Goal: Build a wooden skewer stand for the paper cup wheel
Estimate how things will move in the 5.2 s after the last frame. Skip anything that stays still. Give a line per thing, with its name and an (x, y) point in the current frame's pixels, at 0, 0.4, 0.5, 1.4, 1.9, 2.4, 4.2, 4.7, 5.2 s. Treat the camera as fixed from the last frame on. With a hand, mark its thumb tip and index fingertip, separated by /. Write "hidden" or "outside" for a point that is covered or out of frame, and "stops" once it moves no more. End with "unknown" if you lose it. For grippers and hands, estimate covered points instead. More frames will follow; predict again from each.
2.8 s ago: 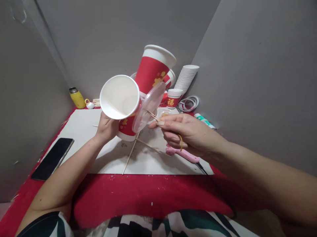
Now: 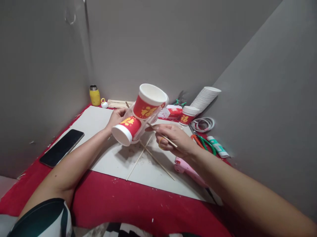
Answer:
red paper cup wheel with axle: (141, 118) (142, 118) (141, 115) (146, 117) (144, 117) (143, 119) (143, 122) (142, 121) (146, 124)
pair of wooden skewers: (145, 148) (145, 148) (145, 148) (152, 153) (153, 163) (152, 149) (154, 145) (152, 145) (156, 150)
tied crossed wooden skewers: hidden (128, 109) hidden hidden hidden hidden hidden hidden (134, 112)
right hand: (151, 129)/(146, 132) (153, 128)/(147, 130) (153, 128)/(148, 130) (155, 128)/(151, 131) (153, 128)/(152, 132) (153, 129)/(153, 130) (153, 139)/(153, 138) (154, 142)/(152, 144) (161, 147)/(158, 150)

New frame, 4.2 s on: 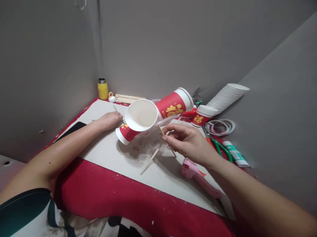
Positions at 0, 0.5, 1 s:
pair of wooden skewers: (161, 145) (162, 144) (176, 148)
right hand: (160, 138)/(161, 137) (162, 142)/(159, 143) (169, 148)/(165, 151)

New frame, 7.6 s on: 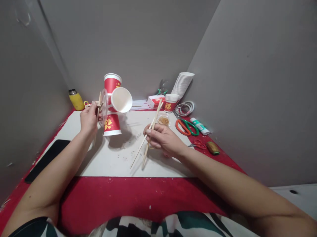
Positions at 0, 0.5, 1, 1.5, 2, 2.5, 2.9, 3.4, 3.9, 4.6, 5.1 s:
red paper cup wheel with axle: (113, 105) (120, 112) (121, 108) (124, 109) stops
pair of wooden skewers: (150, 134) (155, 144) (156, 139) (155, 141) (158, 134) (154, 140) (153, 138) (154, 147) (147, 144) (150, 145) (151, 145)
tied crossed wooden skewers: (99, 109) (107, 109) (105, 104) (93, 116) stops
left hand: (96, 102)/(98, 108) (110, 105)/(110, 112) (111, 106)/(109, 103) (152, 143)/(151, 137) (150, 135)/(148, 132) (157, 142)/(155, 135) (153, 142)/(151, 134) (156, 147)/(151, 149) (152, 144)/(149, 148) (154, 144)/(150, 150) (155, 145)/(150, 149)
right hand: (144, 131)/(146, 134) (151, 138)/(149, 141) (151, 140)/(148, 139) (149, 141)/(146, 141) (165, 136)/(157, 141) (154, 138)/(153, 147) (153, 141)/(154, 147) (160, 133)/(162, 140) (156, 124)/(161, 129) (160, 125)/(163, 132) (153, 141)/(157, 150)

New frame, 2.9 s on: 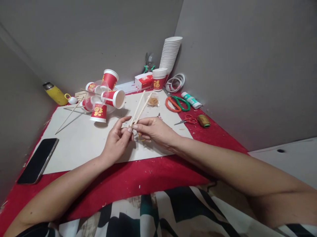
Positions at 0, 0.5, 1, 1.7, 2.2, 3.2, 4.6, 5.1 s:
pair of wooden skewers: (133, 123) (135, 132) (128, 130) (130, 132) (132, 131) (135, 133) stops
left hand: (134, 127)/(132, 119) (137, 132)/(134, 134) (132, 129)/(130, 134) (133, 130)/(131, 136) (135, 131)/(132, 135) (138, 136)/(134, 140) (132, 140)/(134, 142) (131, 142)/(134, 143)
right hand: (130, 126)/(135, 133) (136, 117)/(143, 123) (133, 108)/(141, 112) (137, 108)/(143, 115) (132, 126)/(139, 135) (139, 127)/(143, 139) (137, 127)/(139, 136) (141, 130)/(141, 137)

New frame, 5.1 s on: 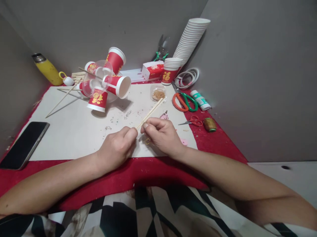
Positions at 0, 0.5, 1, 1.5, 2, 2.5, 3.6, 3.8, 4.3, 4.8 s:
pair of wooden skewers: (138, 128) (139, 132) (136, 128) (136, 130) (136, 132) (134, 129) (136, 128) (137, 133) (138, 134) (140, 137)
left hand: (131, 138)/(134, 140) (138, 138)/(135, 139) (135, 135)/(134, 135) (134, 137)/(132, 139) (141, 134)/(135, 137) (138, 127)/(136, 134) (139, 129)/(140, 134) (140, 129)/(139, 136) (142, 131)/(140, 138) (144, 134)/(142, 140)
right hand: (144, 126)/(143, 134) (159, 110)/(162, 120) (142, 120)/(148, 132) (144, 123)/(148, 136) (162, 108)/(162, 118) (150, 119)/(151, 126) (155, 105)/(153, 114) (141, 124)/(139, 126) (141, 125)/(143, 133) (151, 112)/(147, 115)

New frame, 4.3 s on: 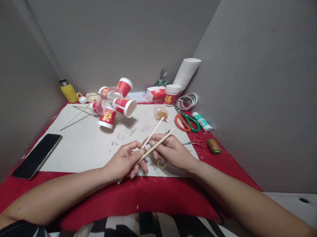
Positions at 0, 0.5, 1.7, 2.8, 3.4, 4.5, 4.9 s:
right hand: (147, 142)/(148, 150) (156, 132)/(152, 134) (154, 138)/(155, 148) (152, 148)/(150, 152) (150, 145)/(152, 155) (153, 139)/(152, 144) (154, 139)/(154, 146)

